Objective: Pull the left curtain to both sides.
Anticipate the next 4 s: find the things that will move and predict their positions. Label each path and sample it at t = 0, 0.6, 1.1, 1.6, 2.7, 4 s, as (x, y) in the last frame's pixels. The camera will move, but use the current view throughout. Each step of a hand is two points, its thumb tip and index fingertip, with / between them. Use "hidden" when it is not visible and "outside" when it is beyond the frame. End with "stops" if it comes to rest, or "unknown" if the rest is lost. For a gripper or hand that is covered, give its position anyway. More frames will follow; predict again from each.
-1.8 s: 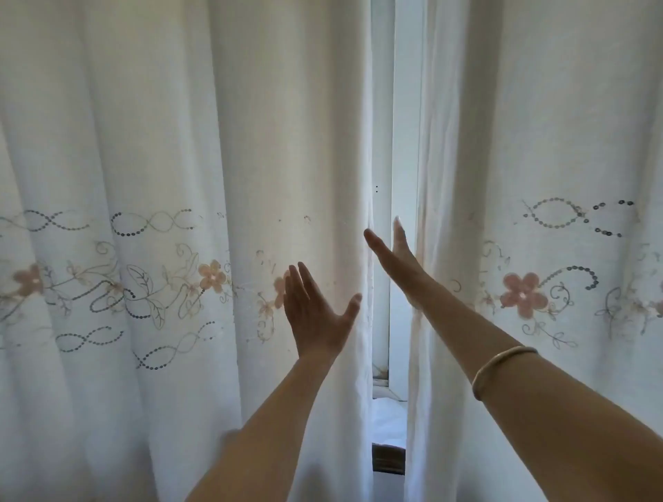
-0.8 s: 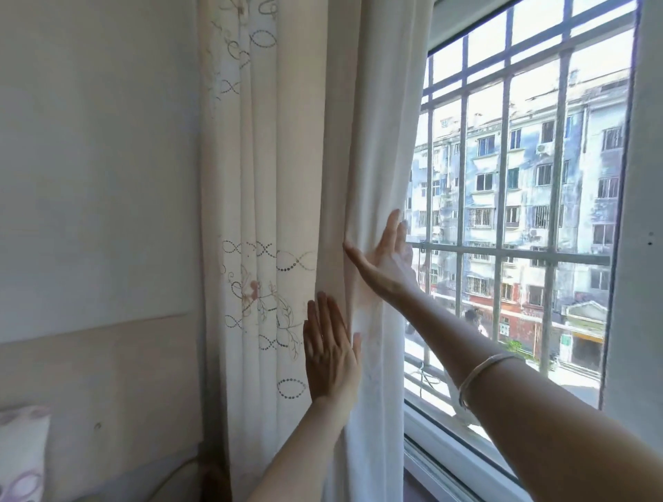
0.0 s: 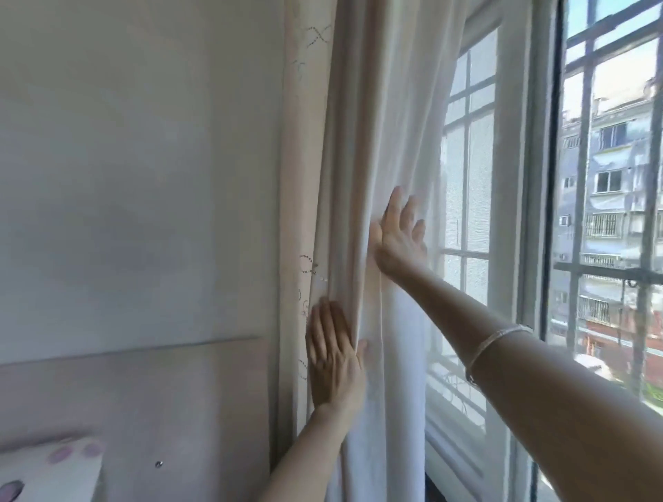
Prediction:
cream embroidered curtain: (357, 248) (320, 230) (303, 220) (294, 221) (294, 237) (274, 281)
left hand: (364, 358)/(332, 322) (310, 291)/(291, 288) (290, 281)/(271, 264) (288, 277)/(270, 255) (287, 295)/(274, 276) (419, 368)/(378, 301)
right hand: (376, 217)/(399, 186) (311, 219)/(331, 196) (292, 231)/(308, 212) (286, 239)/(298, 221) (286, 247)/(300, 226) (428, 284)/(476, 232)

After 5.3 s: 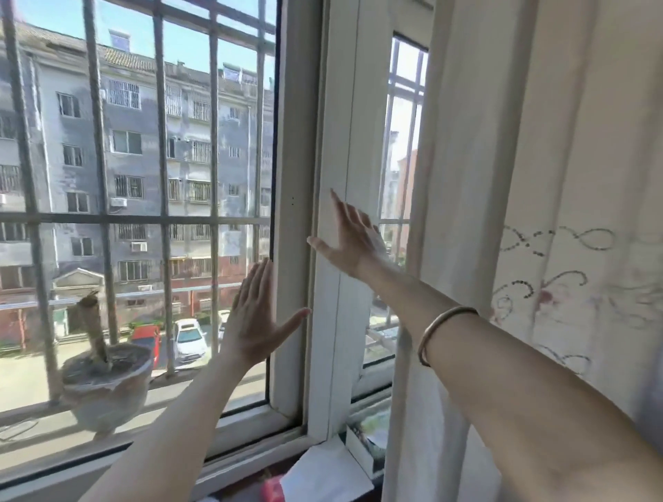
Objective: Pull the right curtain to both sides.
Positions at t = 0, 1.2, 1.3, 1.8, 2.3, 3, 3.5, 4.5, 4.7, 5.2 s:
cream embroidered curtain: (534, 238) (482, 233) (493, 229) (545, 222) (609, 222) (655, 224) outside outside outside outside
left hand: (312, 310)/(268, 257) (480, 326)/(423, 268) (494, 320)/(437, 270) (528, 287)/(494, 261) (602, 286)/(573, 263) outside/(640, 257) outside/(657, 254) outside outside outside
right hand: (307, 235)/(332, 182) (430, 214)/(512, 161) (438, 204)/(521, 153) (536, 186)/(577, 156) (616, 200)/(652, 176) outside outside outside outside outside

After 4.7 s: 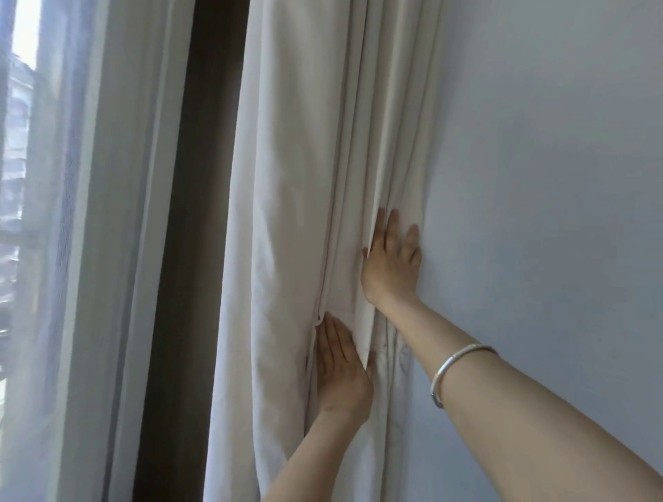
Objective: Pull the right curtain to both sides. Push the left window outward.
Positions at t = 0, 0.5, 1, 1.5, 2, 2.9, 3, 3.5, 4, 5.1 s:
cream embroidered curtain: (321, 248) (334, 205) hidden hidden hidden hidden hidden hidden hidden hidden
left hand: (362, 335)/(320, 312) (375, 365)/(332, 323) outside/(210, 425) unknown
right hand: (368, 246)/(385, 207) (365, 249)/(395, 209) (375, 261)/(448, 173) unknown

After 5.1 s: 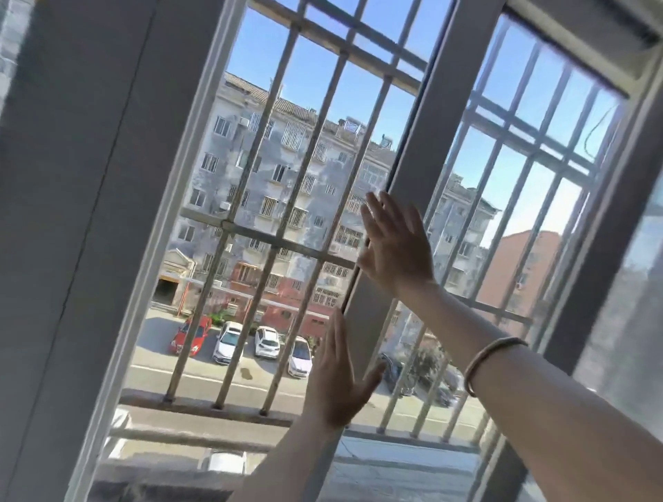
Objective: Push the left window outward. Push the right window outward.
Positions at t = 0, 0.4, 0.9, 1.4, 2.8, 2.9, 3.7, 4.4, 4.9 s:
white-framed sliding window pane: (482, 290) (519, 298) (531, 313) (540, 315) (525, 301) (525, 301) (525, 301) hidden hidden
left hand: (391, 362)/(339, 306) (453, 378)/(400, 322) (501, 388)/(443, 333) (525, 393)/(469, 339) (447, 361)/(422, 318) (426, 356)/(400, 314) (278, 362)/(244, 295) outside outside
right hand: (360, 245)/(362, 202) (423, 265)/(424, 225) (468, 280)/(468, 241) (493, 288)/(493, 251) (464, 292)/(473, 253) (448, 296)/(460, 258) (289, 302)/(321, 256) outside/(1, 170) outside

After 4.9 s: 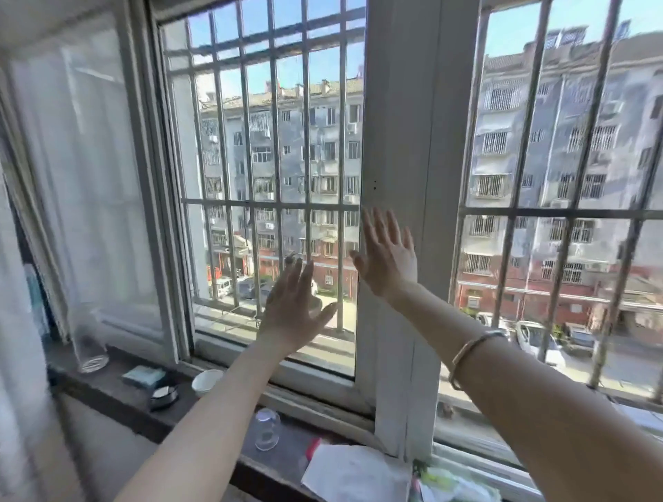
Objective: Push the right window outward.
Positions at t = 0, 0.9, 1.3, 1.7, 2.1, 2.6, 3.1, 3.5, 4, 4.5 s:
white-framed sliding window pane: (278, 205) (278, 205) (278, 205) (268, 200) (262, 201) (251, 201) (248, 200) (243, 201) (217, 197) (184, 185)
left hand: (336, 299)/(309, 252) (342, 265)/(334, 225) (351, 283)/(345, 242) (354, 281)/(348, 240) (343, 268)/(333, 228) (316, 268)/(290, 227) (305, 266)/(264, 231) (295, 267)/(258, 228) (251, 262)/(233, 218) (214, 253)/(202, 213)
right hand: (351, 245)/(367, 201) (344, 214)/(361, 178) (345, 209)/(373, 171) (339, 209)/(369, 166) (327, 210)/(352, 167) (290, 212)/(299, 167) (281, 203)/(296, 168) (274, 201)/(289, 168) (229, 192)/(238, 167) (217, 192)/(195, 165)

